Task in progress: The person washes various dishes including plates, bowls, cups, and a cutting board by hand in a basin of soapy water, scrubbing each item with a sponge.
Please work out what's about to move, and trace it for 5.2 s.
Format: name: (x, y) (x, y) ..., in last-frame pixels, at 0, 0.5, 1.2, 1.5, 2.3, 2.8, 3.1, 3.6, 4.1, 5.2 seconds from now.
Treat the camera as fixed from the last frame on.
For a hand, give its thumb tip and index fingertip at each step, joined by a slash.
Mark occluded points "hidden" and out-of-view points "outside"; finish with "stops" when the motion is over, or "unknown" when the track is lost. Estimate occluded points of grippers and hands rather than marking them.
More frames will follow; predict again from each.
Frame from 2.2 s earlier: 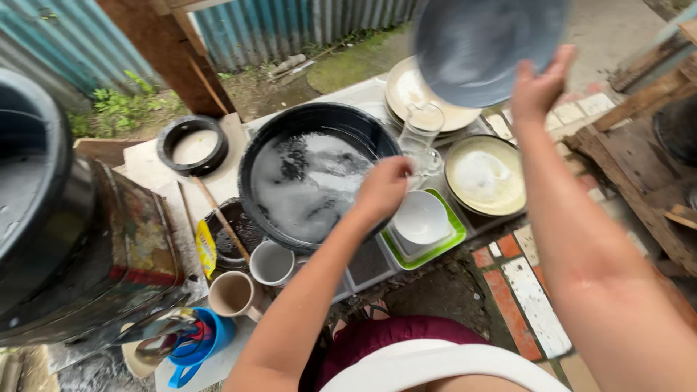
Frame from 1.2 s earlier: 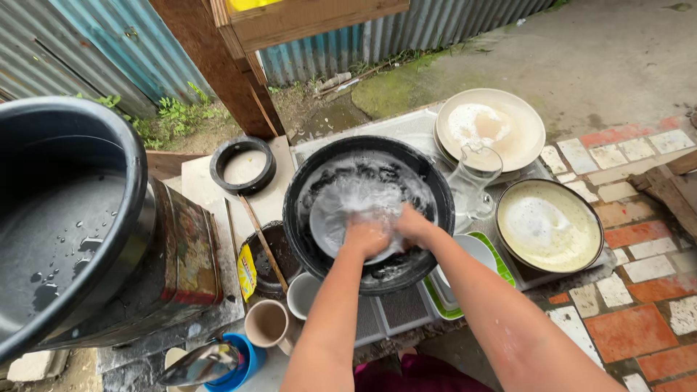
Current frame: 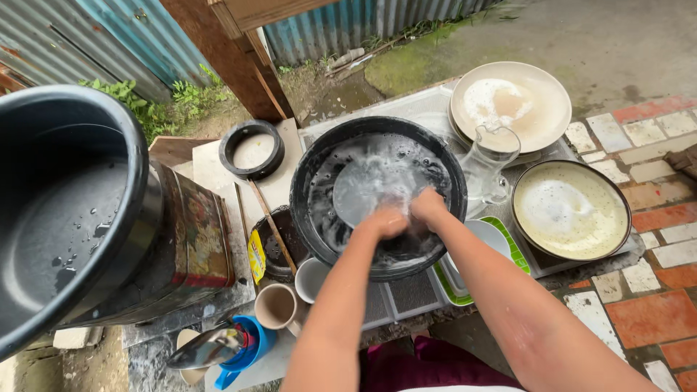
large blue-gray bowl: (372, 192) (386, 186) (333, 195) (352, 177) (389, 202) (366, 190) (380, 158) (371, 168) (353, 172) (521, 265)
small bowl, white inside and blue outside: (482, 245) (482, 245) (482, 245) (482, 245) (482, 245) (482, 245) (482, 245) (486, 254) (497, 187) (523, 283)
left hand: (407, 226)/(403, 219) (361, 182)/(363, 181) (320, 174)/(310, 179) (293, 166)/(301, 163) (348, 206)/(360, 211) (336, 201)/(330, 172) (338, 188)/(364, 148) (342, 164)/(318, 152) (376, 197)/(336, 164) (466, 251)/(467, 250)
right hand: (414, 208)/(425, 197) (417, 175)/(410, 191) (343, 130)/(342, 139) (391, 157)/(388, 153) (374, 218)/(375, 199) (383, 256)/(371, 233) (452, 215)/(454, 207) (499, 284)/(497, 283) (532, 195)/(530, 190) (527, 324)/(521, 315)

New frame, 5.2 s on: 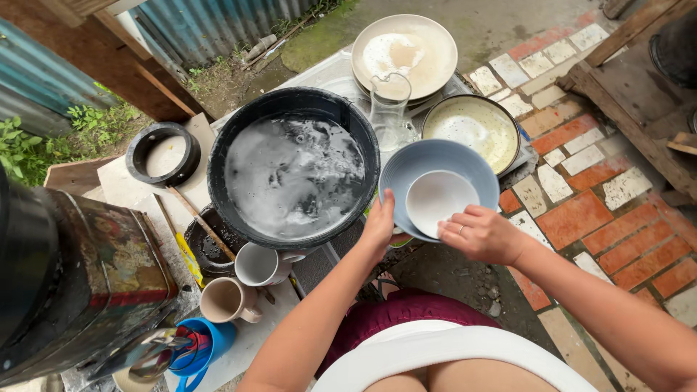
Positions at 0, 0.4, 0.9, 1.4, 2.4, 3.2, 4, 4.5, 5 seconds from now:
large blue-gray bowl: (438, 188) (421, 202) (419, 207) (411, 201) stops
small bowl, white inside and blue outside: (442, 204) (424, 216) (411, 216) stops
yellow-green dish with dark rim and flower motif: (472, 134) (472, 134) (472, 134) (470, 138) (331, 124) (296, 176) (304, 164) (305, 164) (286, 153)
left hand: (389, 189)/(395, 191) (382, 216)/(384, 216) (392, 225)/(365, 213) (391, 232)/(360, 230) (302, 202)/(279, 187) (315, 175)/(303, 169) (333, 179)/(327, 183) (309, 178)/(287, 171) (302, 177)/(300, 167)
right hand: (449, 236)/(442, 230) (442, 244)/(435, 238) (449, 259)/(439, 219) (489, 166)/(486, 166) (376, 119)/(377, 106) (330, 167)/(339, 170) (335, 160)/(338, 160) (339, 161)/(344, 155) (316, 129)/(324, 143)

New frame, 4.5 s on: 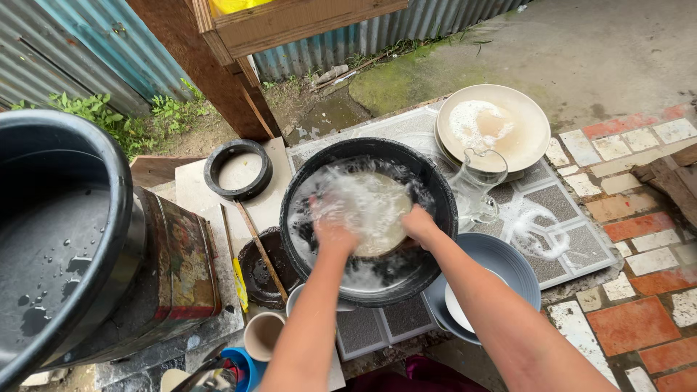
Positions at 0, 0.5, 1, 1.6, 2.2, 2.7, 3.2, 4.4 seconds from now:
yellow-green dish with dark rim and flower motif: (365, 213) (355, 207) (328, 217) (360, 208) (383, 224) (397, 226) (648, 253) (643, 304)
left hand: (368, 230)/(345, 216) (370, 236)/(370, 225) (314, 205)/(306, 200) (352, 212)/(340, 196) (341, 268)/(335, 246) (327, 251)/(315, 227) (451, 352)/(490, 348) (459, 344)/(469, 335)
right hand: (399, 218)/(403, 211) (390, 187)/(393, 200) (381, 199)/(370, 211) (396, 146)/(391, 173) (408, 229)/(412, 190) (428, 233)/(412, 210) (670, 284)/(634, 236) (632, 305)/(652, 267)

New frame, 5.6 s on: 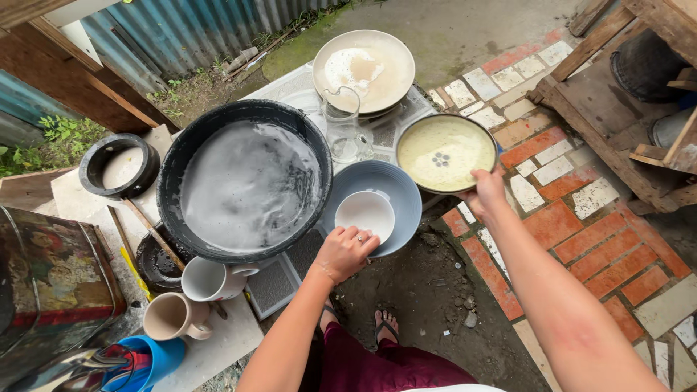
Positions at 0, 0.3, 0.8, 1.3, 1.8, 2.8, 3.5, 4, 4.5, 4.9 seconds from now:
large blue-gray bowl: (371, 207) (371, 207) (367, 210) (372, 216) (409, 172) (432, 128) stops
small bowl, white inside and blue outside: (365, 218) (361, 219) (362, 221) (367, 229) (407, 190) (416, 135) stops
yellow-green dish with dark rim and flower motif: (446, 154) (426, 141) (411, 133) (411, 133) (411, 133) hidden hidden hidden hidden hidden
large beige plate: (364, 71) (364, 71) (364, 71) (364, 71) (364, 71) (364, 71) (364, 71) (364, 71) (374, 47) (305, 3)
left hand: (364, 252)/(375, 240) (359, 248)/(369, 242) (362, 250)/(370, 245) (365, 255)/(372, 252) (399, 222)/(401, 220) (436, 176)/(421, 146) (292, 170)/(289, 160) (298, 172)/(294, 169) (272, 160)/(261, 162) (225, 173)/(226, 176)
right hand: (473, 172)/(477, 161) (459, 158)/(458, 154) (425, 202)/(413, 211) (414, 225)/(412, 211) (455, 192)/(447, 184) (482, 139)/(487, 148) (345, 114)/(347, 92) (411, 65)/(430, 50) (423, 54)/(424, 53) outside

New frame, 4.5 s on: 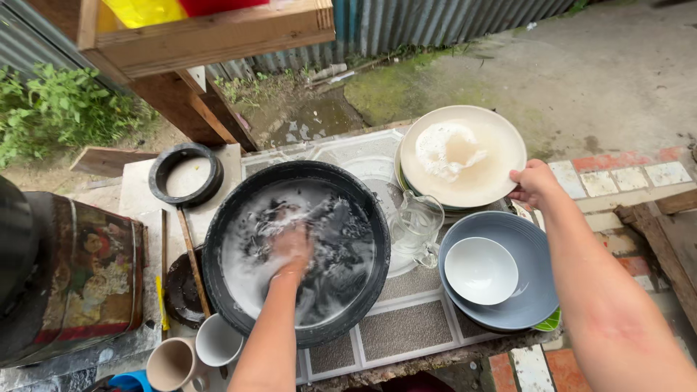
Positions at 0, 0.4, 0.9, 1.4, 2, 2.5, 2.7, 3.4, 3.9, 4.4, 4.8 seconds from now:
large beige plate: (462, 156) (412, 123) (283, 254) (290, 251) (288, 253) (284, 256) (281, 255) (295, 253) (282, 263) (275, 268) (222, 253)
left hand: (312, 229)/(301, 223) (260, 235)/(260, 235) (290, 246)/(270, 222) (308, 234)/(302, 214) (287, 263)/(278, 242) (327, 287)/(327, 270) (312, 325)/(321, 293) (285, 242)/(286, 238) (333, 293)/(319, 251) (312, 300)/(317, 288) (174, 237)/(170, 229)
right hand: (511, 171)/(512, 170) (484, 119)/(487, 108) (341, 230)/(345, 217) (340, 231)/(338, 231) (345, 236)/(337, 234) (346, 234)/(337, 235) (344, 230)/(334, 231) (322, 256)/(324, 244) (340, 248)/(339, 241) (333, 225)/(333, 235) (333, 228)/(343, 231)

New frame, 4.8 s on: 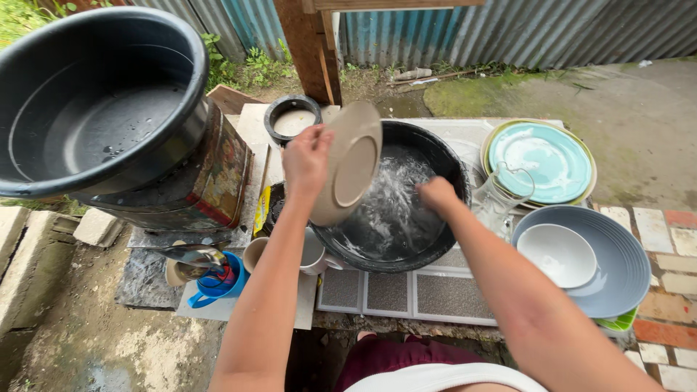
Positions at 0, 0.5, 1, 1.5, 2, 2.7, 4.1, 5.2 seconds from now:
large beige plate: (346, 163) (364, 171) (510, 142) outside (641, 266) (590, 252) (595, 256) (595, 256)
turquoise plate: (539, 162) (539, 162) (539, 162) (539, 162) (539, 162) (539, 162) (552, 137) (368, 179)
left hand: (329, 132)/(323, 128) (333, 133)/(334, 134) (534, 177)/(549, 158) (574, 299)/(597, 297) (544, 287)/(558, 276) (542, 296)/(554, 265) (429, 214)/(425, 204) (401, 204)/(402, 178)
right hand: (418, 186)/(425, 191) (364, 123)/(360, 131) (603, 94)/(556, 115) outside outside (665, 208)/(673, 212) (589, 129)/(600, 120) (407, 180)/(405, 175)

